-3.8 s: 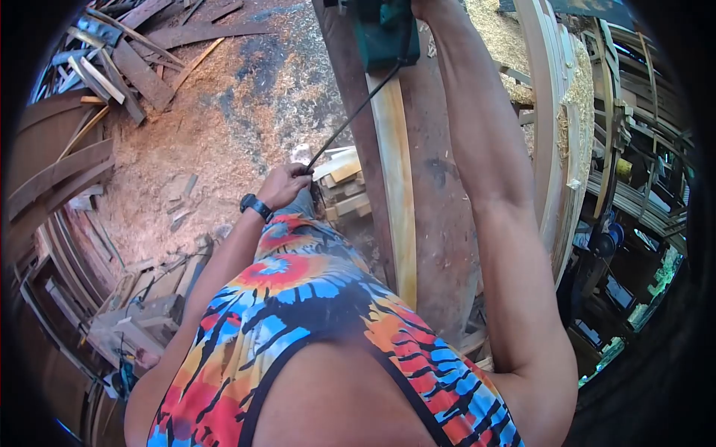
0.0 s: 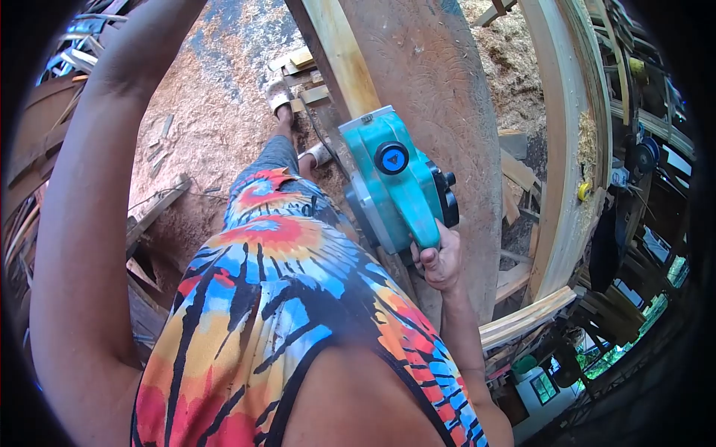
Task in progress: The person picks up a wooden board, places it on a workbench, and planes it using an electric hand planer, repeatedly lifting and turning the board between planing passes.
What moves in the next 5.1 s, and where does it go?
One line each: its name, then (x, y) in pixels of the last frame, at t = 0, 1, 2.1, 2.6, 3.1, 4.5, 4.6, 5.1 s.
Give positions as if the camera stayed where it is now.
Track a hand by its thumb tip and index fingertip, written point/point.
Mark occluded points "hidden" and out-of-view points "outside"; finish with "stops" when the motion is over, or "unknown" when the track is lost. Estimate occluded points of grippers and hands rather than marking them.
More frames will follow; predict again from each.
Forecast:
teal electric hand planer: hidden hidden (341, 58) (316, 13) outside hidden hidden hidden
black power cord: hidden hidden (405, 229) (400, 206) (365, 163) (305, 40) (303, 39) (277, 3)

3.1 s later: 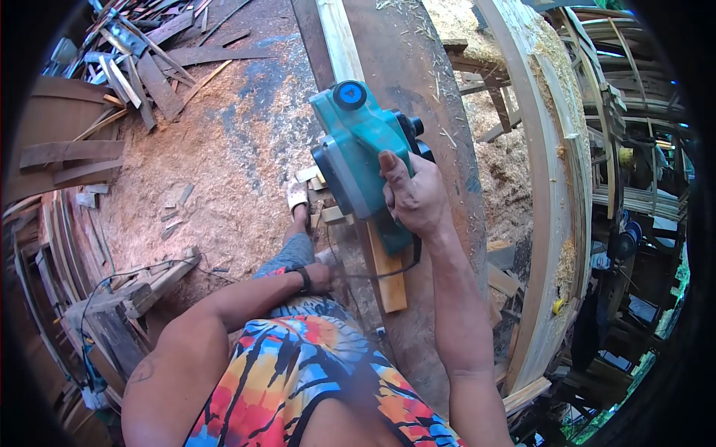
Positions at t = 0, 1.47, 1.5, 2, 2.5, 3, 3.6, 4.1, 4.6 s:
teal electric hand planer: (367, 162) outside outside outside outside (438, 226) (472, 296) stops
long pale wooden board: (346, 65) (346, 65) (346, 65) (346, 65) (346, 65) (346, 65) (369, 161) (371, 196) (454, 90)
black power cord: (375, 276) (340, 159) (339, 157) (321, 110) (310, 133) (334, 241) (411, 354) (415, 358) (415, 358)
left hand: (333, 289)/(326, 287) (300, 172)/(297, 178) (300, 169)/(296, 176) (287, 153)/(285, 159) (275, 200)/(284, 200) (296, 245)/(304, 245) (401, 286)/(369, 269) (406, 331)/(395, 309) outside/(533, 416)
right hand: (385, 155)/(378, 174) outside outside outside outside (443, 237)/(450, 217) (475, 298)/(481, 287) stops

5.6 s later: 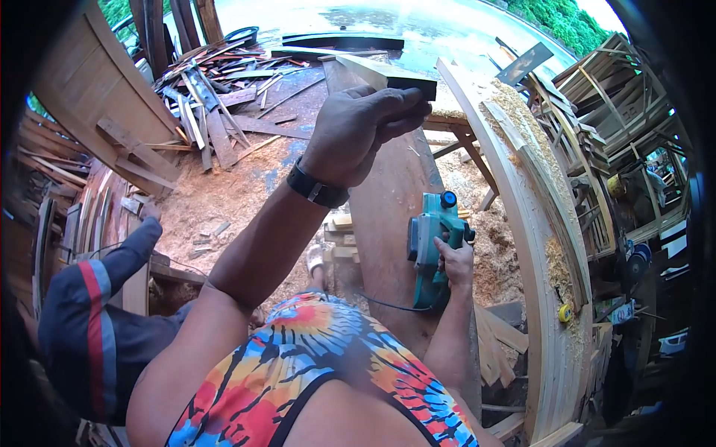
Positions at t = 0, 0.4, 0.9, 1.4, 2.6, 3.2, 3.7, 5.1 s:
teal electric hand planer: (437, 246) (437, 246) (439, 243) (439, 245) (437, 244) (438, 245) (436, 243) (360, 216)
long pale wooden board: (380, 76) (378, 74) (355, 75) (354, 76) (381, 75) (381, 78) (347, 166) (368, 171)
black power cord: (389, 305) (389, 305) (389, 305) (389, 305) (389, 305) (389, 305) (387, 303) (360, 331)
left hand: (399, 90)/(415, 92) (392, 90)/(407, 92) (346, 98)/(375, 92) (346, 97)/(375, 91) (395, 86)/(406, 92) (389, 95)/(409, 95) (357, 250)/(358, 249) (340, 311)/(329, 307)
right hand: (437, 238)/(444, 236) (436, 238)/(443, 236) (436, 238)/(443, 236) (436, 239)/(442, 237) (436, 240)/(443, 236) (436, 240)/(443, 236) (437, 239)/(443, 237) (362, 224)/(365, 238)

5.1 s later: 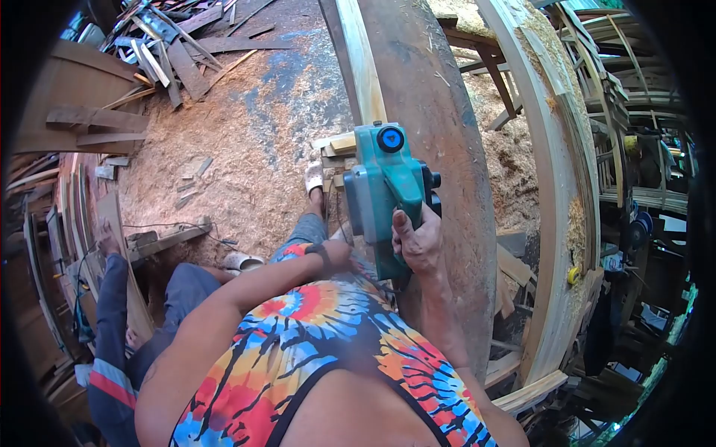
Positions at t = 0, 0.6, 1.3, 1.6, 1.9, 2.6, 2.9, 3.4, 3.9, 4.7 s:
teal electric hand planer: (389, 192) (363, 59) outside (371, 92) (387, 173) (352, 13) outside outside (475, 199) (480, 227)
long pale wooden board: (365, 84) (365, 84) (365, 84) (365, 84) (365, 84) (365, 84) (365, 84) (365, 84) (365, 84) (384, 103)
black power cord: (375, 282) (362, 226) (325, 119) (341, 224) (334, 239) (327, 179) (320, 125) (341, 174) (392, 256) (416, 279)
left hand: (355, 268)/(342, 261) (325, 194)/(319, 192) (294, 125)/(288, 130) (300, 183)/(300, 180) (314, 206)/(310, 204) (294, 153)/(290, 155) (288, 131)/(286, 133) (288, 158)/(292, 163) (374, 201)/(371, 187) (414, 230)/(390, 196)
right hand: (398, 213)/(395, 217) (359, 66)/(367, 80) outside (385, 104)/(381, 130) (401, 218)/(396, 227) (355, 6)/(358, 33) outside (368, 0)/(377, 2) (502, 201)/(489, 202) (499, 224)/(489, 221)

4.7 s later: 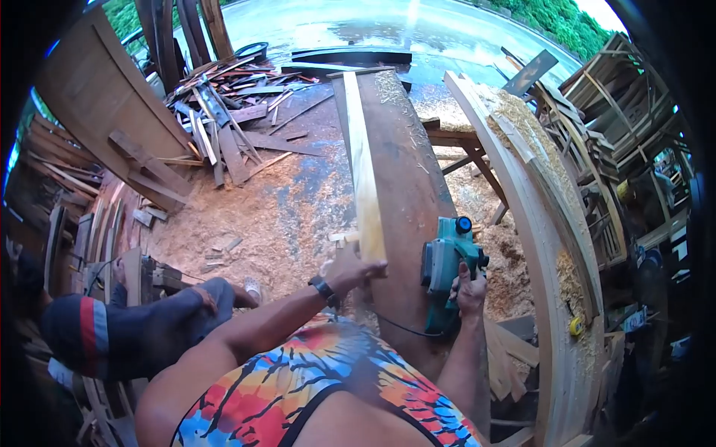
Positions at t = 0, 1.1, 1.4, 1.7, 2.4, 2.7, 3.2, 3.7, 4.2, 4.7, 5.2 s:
long pale wooden board: (364, 173) (355, 97) (358, 97) (368, 98) (385, 95) (386, 95) (380, 103) (360, 102) stops
left hand: (385, 262)/(371, 244) (353, 129)/(318, 96) (359, 130)/(326, 98) (377, 131)/(347, 106) (405, 118)/(371, 96) (405, 120)/(372, 97) (396, 139)/(361, 116) (355, 136)/(337, 131) stops

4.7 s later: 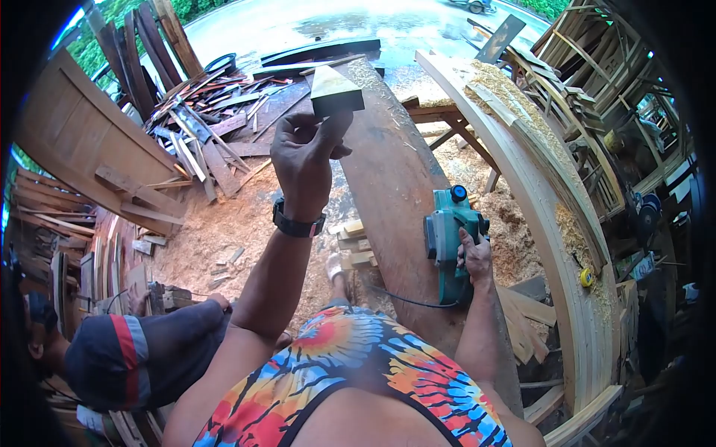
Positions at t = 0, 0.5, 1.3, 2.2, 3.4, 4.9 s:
long pale wooden board: (333, 88) (335, 88) (343, 88) (359, 85) (349, 86) (355, 173)
left hand: (337, 115)/(321, 116) (338, 114)/(320, 115) (356, 113)/(334, 115) (384, 106)/(377, 133) (354, 116)/(354, 130) (379, 273)/(376, 262)

